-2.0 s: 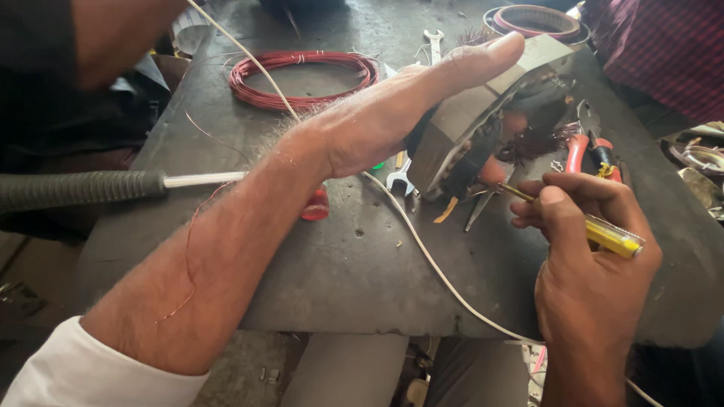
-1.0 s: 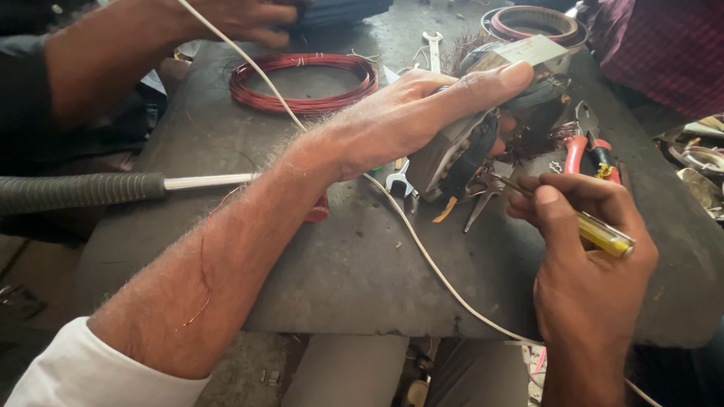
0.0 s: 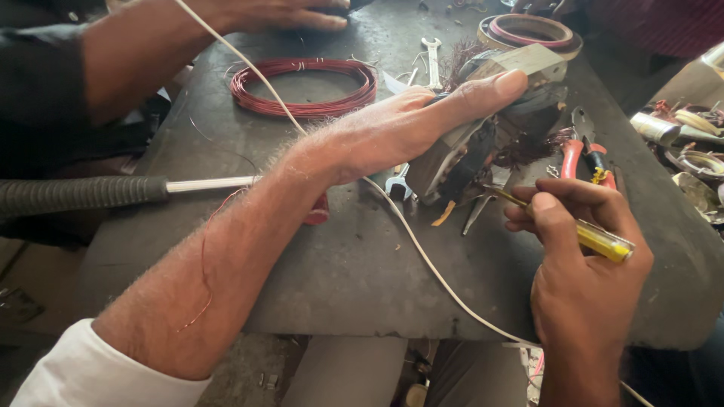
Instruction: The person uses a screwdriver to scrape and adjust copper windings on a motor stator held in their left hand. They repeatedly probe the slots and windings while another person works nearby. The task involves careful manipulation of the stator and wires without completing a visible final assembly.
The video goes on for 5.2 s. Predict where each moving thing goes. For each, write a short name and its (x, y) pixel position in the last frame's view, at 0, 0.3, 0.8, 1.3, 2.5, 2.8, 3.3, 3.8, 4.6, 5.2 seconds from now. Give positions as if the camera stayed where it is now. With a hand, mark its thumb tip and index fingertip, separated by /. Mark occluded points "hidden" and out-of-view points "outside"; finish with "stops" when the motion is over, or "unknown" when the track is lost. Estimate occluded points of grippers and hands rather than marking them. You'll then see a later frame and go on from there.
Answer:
yellow-handled screwdriver: (578, 230) (565, 230) (562, 230) (567, 229) (567, 233) (568, 232) (579, 231) (577, 233) (572, 229) (564, 230)
left hand: (505, 88)/(497, 125) (506, 93)/(498, 111) (508, 94)/(511, 112) (504, 80)/(509, 98) (443, 135)/(454, 115) (437, 87)/(439, 74) (495, 46)/(501, 109) (505, 79)/(503, 130) (508, 82)/(504, 112) (496, 91)/(509, 88)
right hand: (546, 196)/(544, 185) (534, 198)/(535, 187) (530, 197)/(529, 189) (538, 197)/(537, 186) (539, 200)/(537, 189) (539, 200)/(539, 187) (551, 201)/(547, 191) (546, 200)/(543, 189) (544, 198)/(542, 190) (533, 198)/(537, 185)

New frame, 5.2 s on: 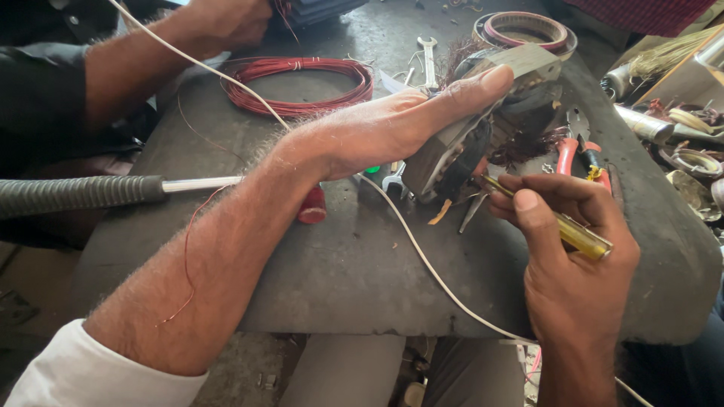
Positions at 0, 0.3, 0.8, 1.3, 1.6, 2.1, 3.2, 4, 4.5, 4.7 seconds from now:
yellow-handled screwdriver: (560, 225) (567, 227) (568, 227) (559, 225) (556, 225) (565, 207) (584, 202) (586, 209) (581, 207) (579, 206)
left hand: (491, 85)/(504, 82) (490, 73)/(493, 119) (453, 21)/(460, 101) (468, 41)/(487, 83) (470, 45)/(483, 72) (470, 45)/(487, 82) (472, 48)/(486, 85) (456, 32)/(448, 107) (499, 57)/(498, 135) (503, 65)/(490, 150)
right hand: (529, 193)/(533, 180) (539, 193)/(537, 181) (540, 194)/(539, 182) (531, 193)/(530, 184) (527, 195)/(526, 186) (545, 191)/(531, 179) (593, 194)/(580, 176) (578, 192)/(564, 180) (567, 191)/(556, 180) (569, 189)/(557, 178)

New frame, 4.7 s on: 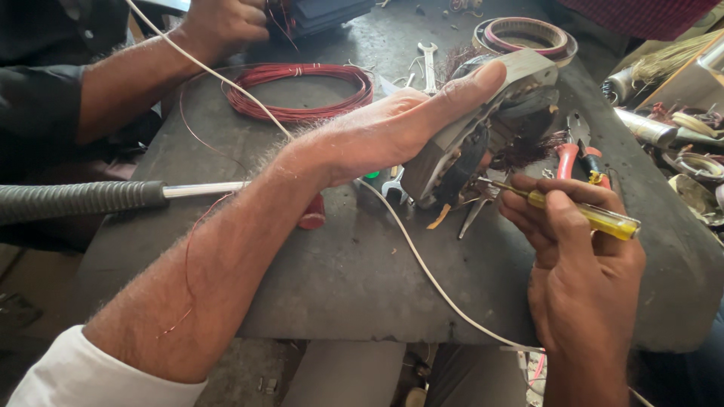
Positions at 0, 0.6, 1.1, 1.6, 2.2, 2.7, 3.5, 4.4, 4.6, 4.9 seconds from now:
yellow-handled screwdriver: (574, 210) (565, 211) (576, 210) (572, 211) (572, 213) (571, 212) (574, 207) (578, 210) (591, 212) (584, 213)
left hand: (493, 72)/(484, 155) (492, 80)/(491, 131) (441, 43)/(433, 136) (430, 121)/(421, 102) (497, 44)/(479, 138) (497, 78)/(461, 161) (481, 86)/(452, 163) (487, 75)/(503, 100) (489, 76)/(500, 100) (492, 76)/(497, 109)
right hand: (564, 193)/(552, 182) (551, 198)/(539, 180) (565, 198)/(552, 180) (556, 197)/(547, 180) (554, 195)/(547, 184) (552, 191)/(543, 181) (559, 190)/(550, 181) (564, 192)/(550, 178) (582, 188)/(569, 178) (574, 190)/(558, 179)

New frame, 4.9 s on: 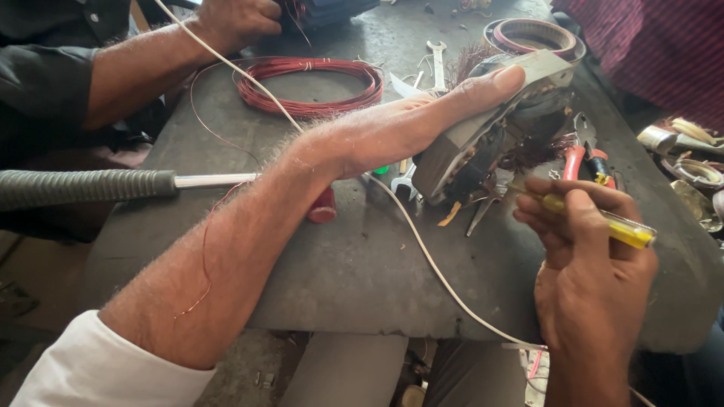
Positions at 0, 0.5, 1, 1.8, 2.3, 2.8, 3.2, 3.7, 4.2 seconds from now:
left hand: (509, 80)/(508, 113) (507, 81)/(508, 112) (507, 80)/(514, 108) (458, 99)/(461, 113) (458, 72)/(445, 57) (502, 68)/(499, 107) (503, 78)/(507, 94) (507, 83)/(509, 109) (502, 93)/(508, 105)
right hand: (583, 195)/(567, 183) (573, 192)/(557, 181) (566, 192)/(552, 180) (574, 197)/(554, 185) (576, 197)/(560, 185) (571, 196)/(557, 183) (569, 195)/(554, 183) (576, 193)/(559, 183) (565, 195)/(550, 184)

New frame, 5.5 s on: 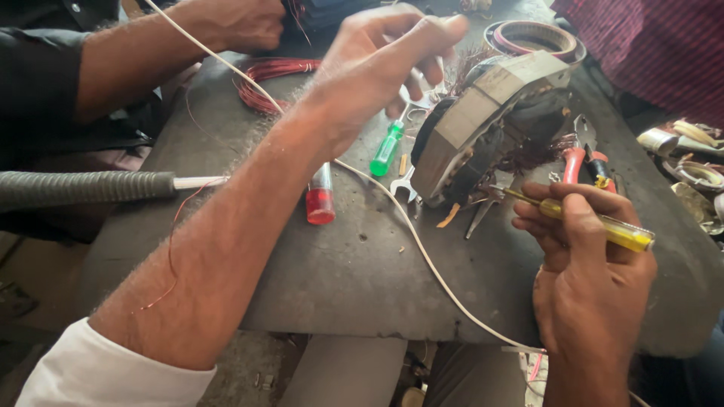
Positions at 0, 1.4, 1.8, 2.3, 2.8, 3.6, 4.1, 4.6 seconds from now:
yellow-handled screwdriver: (589, 220) (582, 222) (584, 224) (583, 221) (580, 219) (582, 218) (574, 218) (576, 219)
left hand: (446, 33)/(439, 69) (502, 55)/(504, 89) (462, 49)/(455, 93) outside/(450, 87) (505, 78)/(504, 153) (515, 103)/(429, 168) (512, 103)/(473, 165) (489, 95)/(470, 159)
right hand: (580, 199)/(565, 188) (572, 199)/(557, 188) (572, 198)/(555, 188) (570, 197)/(556, 189) (567, 195)/(554, 185) (569, 197)/(552, 183) (558, 199)/(545, 185) (562, 197)/(551, 185)

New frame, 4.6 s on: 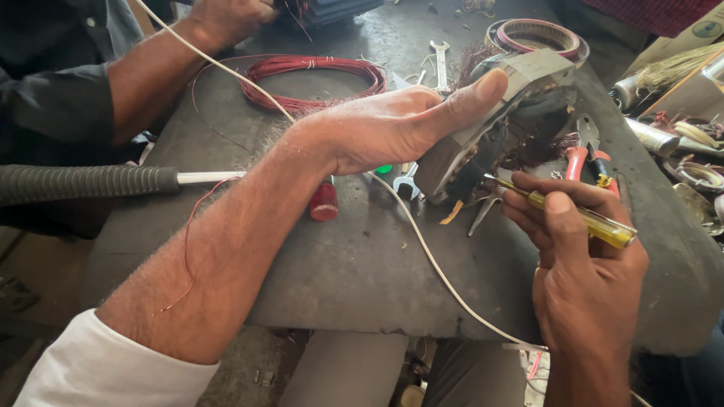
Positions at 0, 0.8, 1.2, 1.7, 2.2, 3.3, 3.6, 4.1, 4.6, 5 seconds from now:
yellow-handled screwdriver: (577, 217) (572, 215) (573, 215) (559, 217) (547, 216) (565, 216) (588, 215) (594, 216) (590, 218) (576, 215)
left hand: (491, 92)/(471, 158) (488, 58)/(474, 138) (462, 80)/(464, 131) (446, 137)/(449, 142) (437, 148)/(448, 134) (427, 102)/(431, 92) (445, 89)/(439, 70) (523, 78)/(485, 157) (515, 92)/(449, 151) (514, 83)/(499, 132)
right hand: (564, 195)/(553, 183) (558, 197)/(540, 185) (559, 198)/(544, 184) (539, 198)/(524, 185) (523, 198)/(507, 183) (547, 198)/(530, 186) (579, 189)/(563, 179) (583, 191)/(570, 182) (580, 192)/(562, 183) (565, 193)/(550, 183)

